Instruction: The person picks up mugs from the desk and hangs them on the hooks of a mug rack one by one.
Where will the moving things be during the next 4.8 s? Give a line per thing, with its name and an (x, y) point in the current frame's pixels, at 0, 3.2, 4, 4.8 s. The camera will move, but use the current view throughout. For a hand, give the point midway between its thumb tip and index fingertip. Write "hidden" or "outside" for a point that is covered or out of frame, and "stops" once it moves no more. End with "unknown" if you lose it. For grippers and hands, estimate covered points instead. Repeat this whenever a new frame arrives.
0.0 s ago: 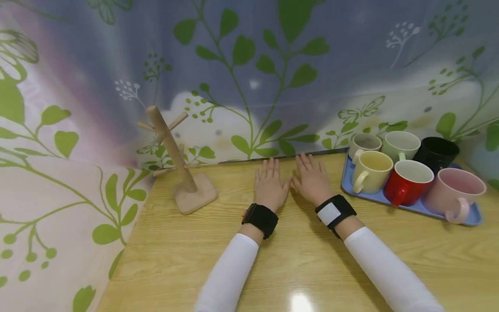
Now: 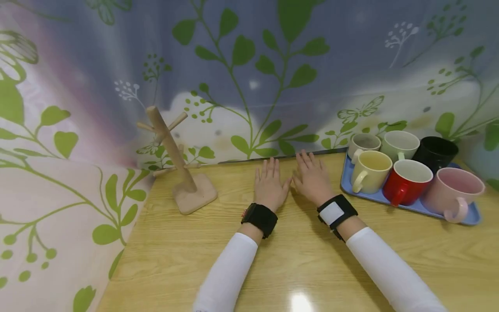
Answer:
blue tray: (413, 203) (379, 205) (375, 201) (375, 201)
left hand: (282, 167) (310, 192) (267, 191) (259, 180)
right hand: (295, 163) (411, 144) (280, 190) (285, 187)

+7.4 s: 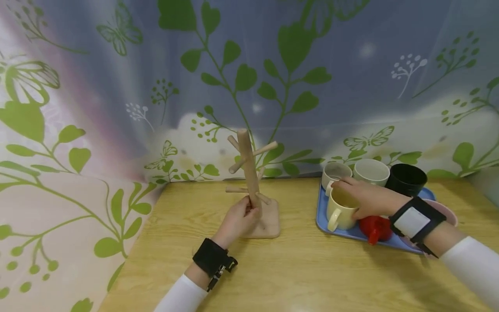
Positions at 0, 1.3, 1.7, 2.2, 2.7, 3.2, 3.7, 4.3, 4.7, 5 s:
yellow mug: (342, 209) (289, 238) (241, 239) (213, 212) (232, 202) (236, 203) (240, 207) (244, 208) stops
left hand: (258, 201) (279, 226) (234, 224) (209, 196) (226, 186) (232, 192) (241, 187) stops
right hand: (337, 198) (296, 224) (284, 233) (264, 235) (263, 237) unknown

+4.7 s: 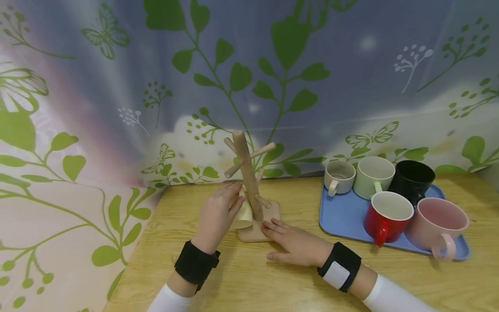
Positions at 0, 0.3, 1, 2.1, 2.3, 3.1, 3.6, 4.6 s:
yellow mug: (243, 213) (242, 216) (236, 215) (231, 216) (232, 215) (232, 215) (230, 216) (214, 212)
small white ribbed mug: (339, 176) (339, 176) (339, 176) (338, 175) (337, 175) (332, 183) (313, 173) (277, 167)
left hand: (244, 190) (244, 190) (245, 189) (244, 189) (244, 189) (244, 189) (244, 189) (247, 160)
right hand: (263, 237) (264, 235) (317, 188) (326, 194) (324, 192) (339, 189) (328, 178) (290, 167)

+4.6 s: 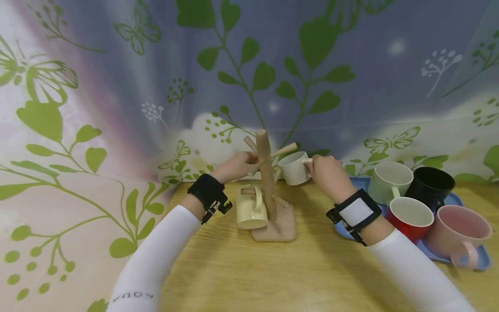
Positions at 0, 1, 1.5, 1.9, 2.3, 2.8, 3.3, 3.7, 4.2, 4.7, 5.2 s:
blue tray: (374, 205) (374, 205) (374, 205) (374, 205) (374, 205) (374, 205) (374, 205) (375, 214) (367, 215) (364, 215) (373, 212)
small white ribbed mug: (295, 168) (280, 171) (278, 172) (276, 176) (280, 181) (285, 187) stops
right hand: (307, 168) (288, 173) (284, 174) (273, 180) (275, 187) (318, 234) (334, 240) (328, 232) (323, 243) (318, 240) (366, 208)

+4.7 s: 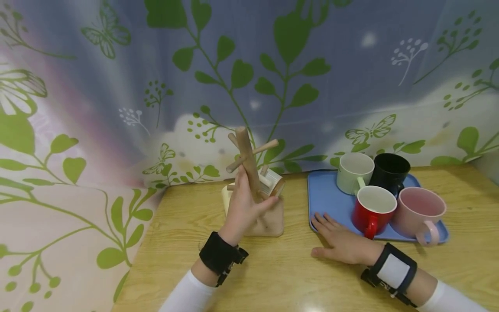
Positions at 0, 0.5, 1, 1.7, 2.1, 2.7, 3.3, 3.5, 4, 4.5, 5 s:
blue tray: (345, 205) (370, 204) stops
red mug: (373, 211) (373, 211) (379, 211) (374, 211) (366, 212) (352, 210) (312, 221) (297, 223) (283, 218) (274, 217) (271, 214)
left hand: (259, 177) (266, 190) (355, 239) (365, 235) (352, 231) (332, 220) (293, 210) (280, 206) (267, 199) (261, 194) (259, 191)
right hand: (307, 232) (349, 197) (368, 199) (362, 203) (357, 202) (347, 202) (317, 210) (306, 213) (291, 209) (285, 209) (284, 207)

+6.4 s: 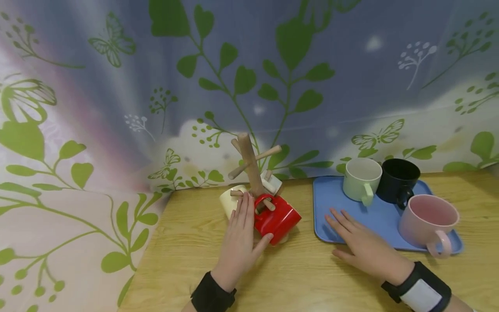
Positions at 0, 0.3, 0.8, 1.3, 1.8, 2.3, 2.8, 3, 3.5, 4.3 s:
pale green mug: (362, 179) (362, 179) (362, 179) (361, 178) (357, 181) (342, 185) (302, 218) (283, 227) (261, 218) (225, 206)
left hand: (262, 211) (262, 212) (262, 212) (262, 212) (262, 213) (262, 213) (273, 211) (274, 209) (249, 200) (211, 189)
right hand: (322, 230) (332, 237) (359, 207) (359, 197) (362, 192) (352, 190) (320, 210) (306, 220) (287, 211) (259, 220)

